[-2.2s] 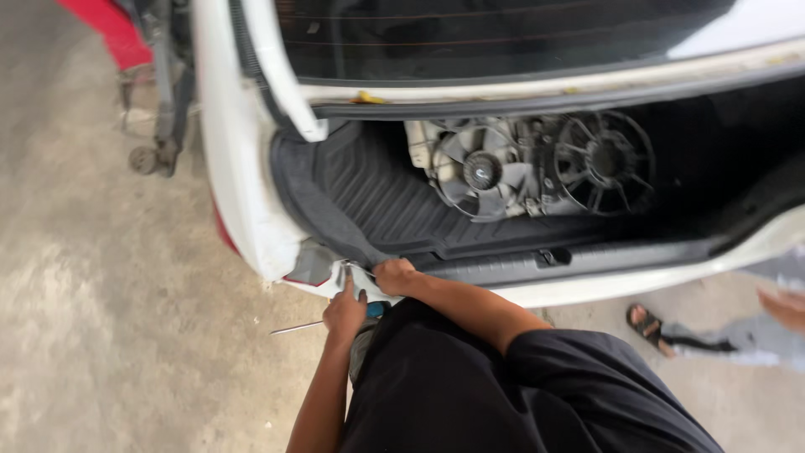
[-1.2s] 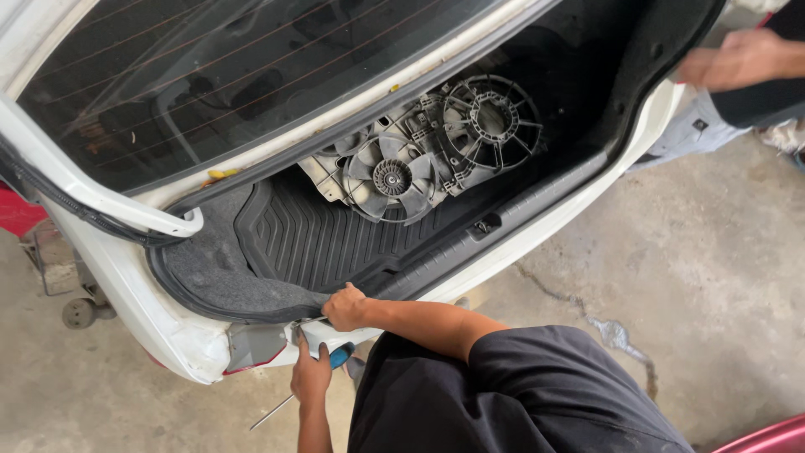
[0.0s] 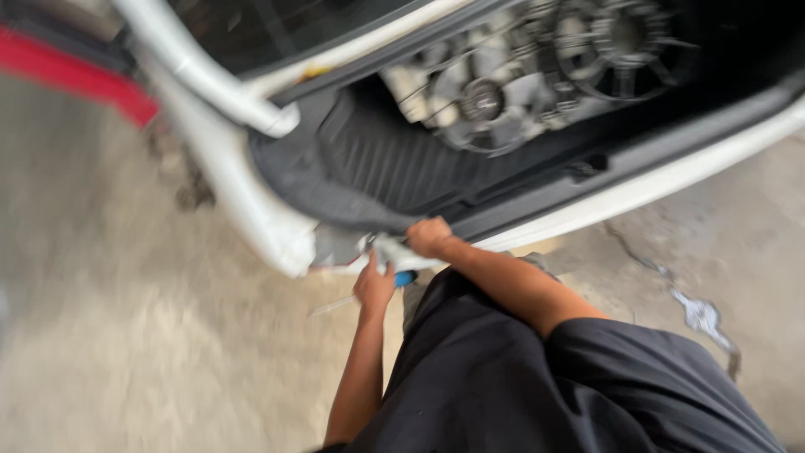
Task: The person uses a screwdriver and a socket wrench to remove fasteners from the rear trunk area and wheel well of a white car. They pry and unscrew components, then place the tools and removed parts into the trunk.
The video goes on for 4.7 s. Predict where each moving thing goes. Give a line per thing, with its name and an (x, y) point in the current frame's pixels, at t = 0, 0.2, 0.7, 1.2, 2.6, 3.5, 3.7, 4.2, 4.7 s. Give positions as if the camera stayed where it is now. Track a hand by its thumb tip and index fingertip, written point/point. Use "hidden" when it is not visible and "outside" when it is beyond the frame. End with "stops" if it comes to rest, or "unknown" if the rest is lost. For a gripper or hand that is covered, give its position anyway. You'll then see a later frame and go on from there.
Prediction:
metal socket wrench: (400, 239) (403, 241) (404, 241) (401, 238) (380, 239) (403, 238) (393, 227) (402, 233) (404, 238)
right hand: (409, 240)/(414, 239) (410, 245)/(413, 240) (413, 245)/(417, 242) (411, 237)/(416, 234) (381, 245)/(383, 242) (411, 243)/(413, 237) (401, 228)/(404, 225) (414, 236)/(410, 227) (411, 244)/(410, 238)

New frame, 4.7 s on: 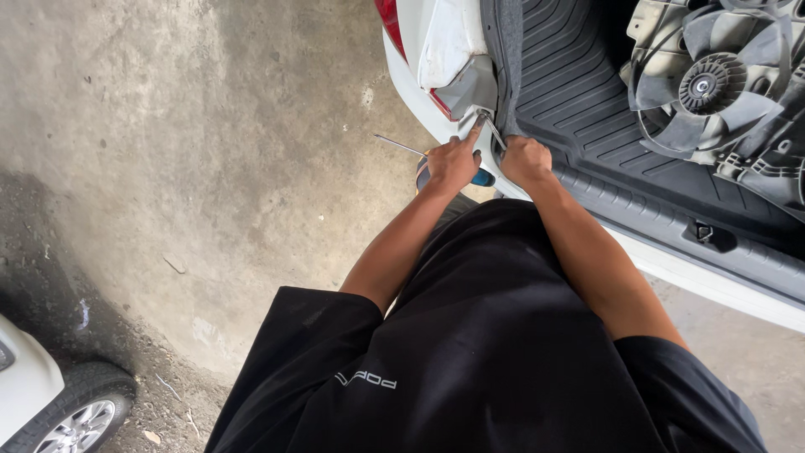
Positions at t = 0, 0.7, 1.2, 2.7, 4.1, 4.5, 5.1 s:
blue-handled screwdriver: (440, 160) (450, 176) (449, 166) (461, 172) (474, 172) (474, 151) (465, 166)
metal socket wrench: (501, 140) (516, 132) (503, 138) (510, 120) (508, 118) (541, 135) (489, 156)
left hand: (482, 155)/(484, 110) (489, 161)/(484, 116) (490, 154)/(485, 110) (498, 151)/(486, 116) (499, 148)/(485, 117) (464, 137)/(465, 138) (452, 152)/(451, 157)
right hand: (503, 152)/(505, 145) (526, 141)/(527, 131) (505, 151)/(512, 144) (510, 123)/(515, 120) (514, 123)/(520, 124) (523, 135)/(529, 133) (466, 162)/(477, 154)

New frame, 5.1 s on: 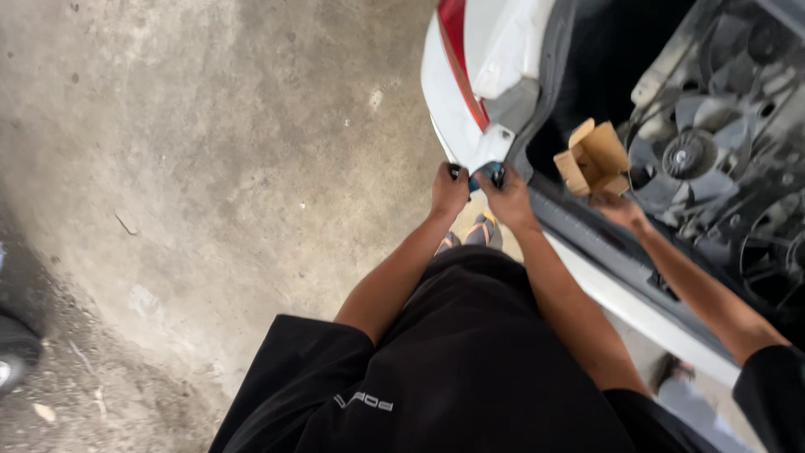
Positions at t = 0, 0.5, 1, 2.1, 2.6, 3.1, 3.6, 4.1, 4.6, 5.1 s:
blue-handled screwdriver: (485, 176) (508, 190) (652, 186) hidden (634, 183) stops
metal socket wrench: (499, 175) (529, 193) (689, 231) (645, 228) (636, 232) hidden hidden hidden hidden hidden
left hand: (467, 164)/(463, 168) (487, 140)/(482, 143) (503, 123)/(495, 130) (503, 137)/(488, 135) (495, 134)/(494, 139) (506, 145)/(498, 139) (493, 126)/(500, 138) (494, 130)/(507, 147) (495, 127)/(502, 140) (498, 126)/(501, 137)
right hand: (479, 176)/(489, 171) (507, 187)/(520, 177) (691, 200)/(710, 198) (613, 217)/(619, 206) (620, 235)/(637, 219) (625, 246)/(635, 241) (625, 250)/(628, 237) stops

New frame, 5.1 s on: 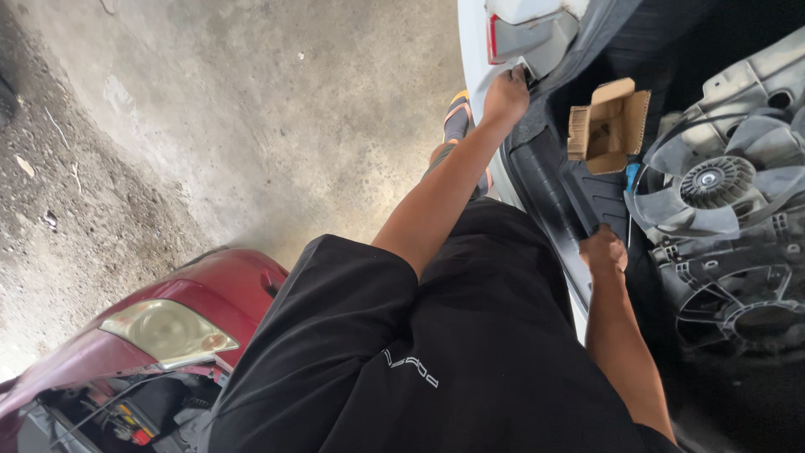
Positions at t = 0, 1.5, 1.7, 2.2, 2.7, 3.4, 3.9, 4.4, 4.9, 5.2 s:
blue-handled screwdriver: (630, 195) (630, 195) (630, 195) (630, 195) (630, 195) (630, 195) (630, 195) (645, 214) (607, 302) (517, 388)
metal socket wrench: hidden hidden hidden hidden (534, 161) (619, 168) (627, 251) (625, 241) (621, 300) (540, 353)
small dark metal fastener: (523, 73) (513, 77) (504, 78) (507, 115) (422, 147) (331, 181) (319, 209) (350, 198) (423, 203) hidden
left hand: (522, 54)/(523, 69) (525, 60)/(522, 66) (519, 65)/(518, 73) (522, 111)/(515, 110) (524, 151)/(514, 152) (350, 180)/(338, 179) (338, 208)/(326, 206) (366, 201)/(355, 197) (436, 209)/(433, 199) (547, 300)/(523, 312)
right hand: (592, 244)/(601, 231) (588, 243)/(601, 232) (588, 244)/(601, 232) (564, 192)/(580, 177) (522, 156)/(529, 144) (594, 153)/(612, 154) (605, 233)/(617, 221) (612, 212)/(608, 205) (584, 281)/(584, 279) (526, 339)/(527, 323)

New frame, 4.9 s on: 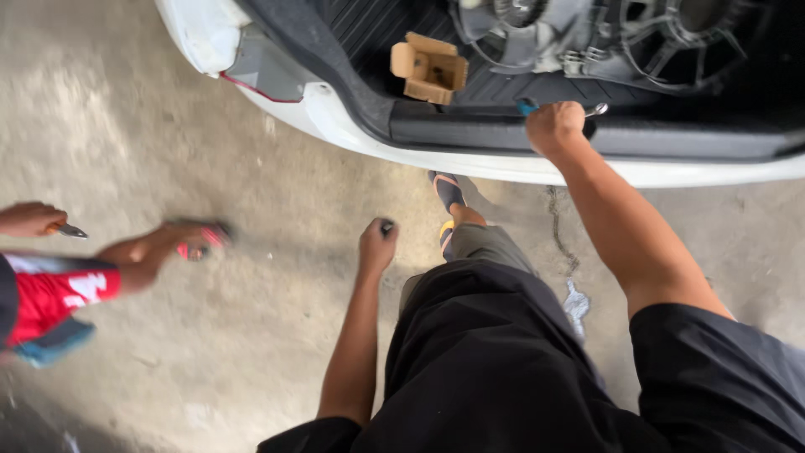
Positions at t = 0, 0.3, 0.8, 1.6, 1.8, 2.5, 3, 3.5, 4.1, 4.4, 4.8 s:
blue-handled screwdriver: (535, 111) (512, 194) (741, 125) outside outside outside outside outside outside outside outside
metal socket wrench: (584, 113) (575, 208) outside outside outside outside outside outside outside outside outside
left hand: (397, 221)/(391, 219) (519, 169)/(524, 200) (730, 152)/(710, 152) outside/(794, 138) outside outside outside outside outside outside outside
right hand: (546, 137)/(546, 137) (549, 211)/(537, 203) outside (798, 139)/(798, 130) outside outside outside outside outside outside outside

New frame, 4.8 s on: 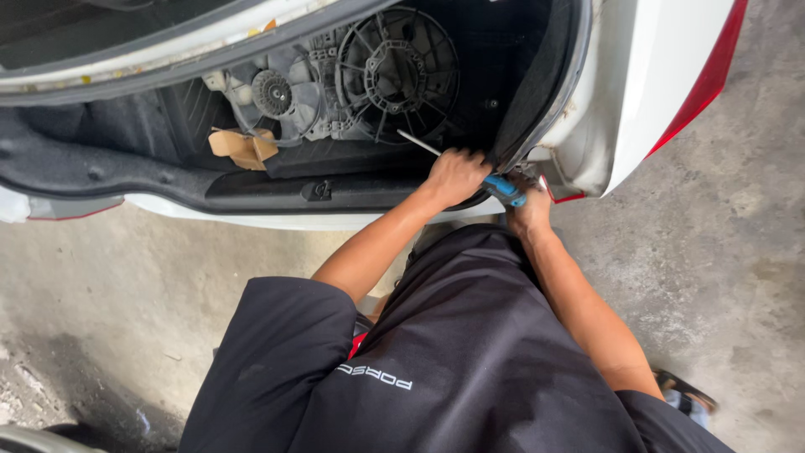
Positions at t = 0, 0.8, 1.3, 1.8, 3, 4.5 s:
blue-handled screwdriver: (473, 174) (476, 183) (415, 200) (361, 216) (345, 212) (356, 221)
metal socket wrench: (501, 171) (492, 173) (435, 187) (375, 198) (359, 197) (371, 203)
left hand: (479, 176)/(479, 173) (479, 176)/(481, 174) (426, 199)/(426, 182) (372, 214)/(365, 206) (354, 212)/(350, 202) (366, 225)/(359, 213)
right hand: (515, 174)/(511, 167) (516, 160)/(507, 153) (527, 149)/(510, 158) (529, 141)/(521, 144) (530, 154)/(517, 158) (531, 148)/(520, 151)

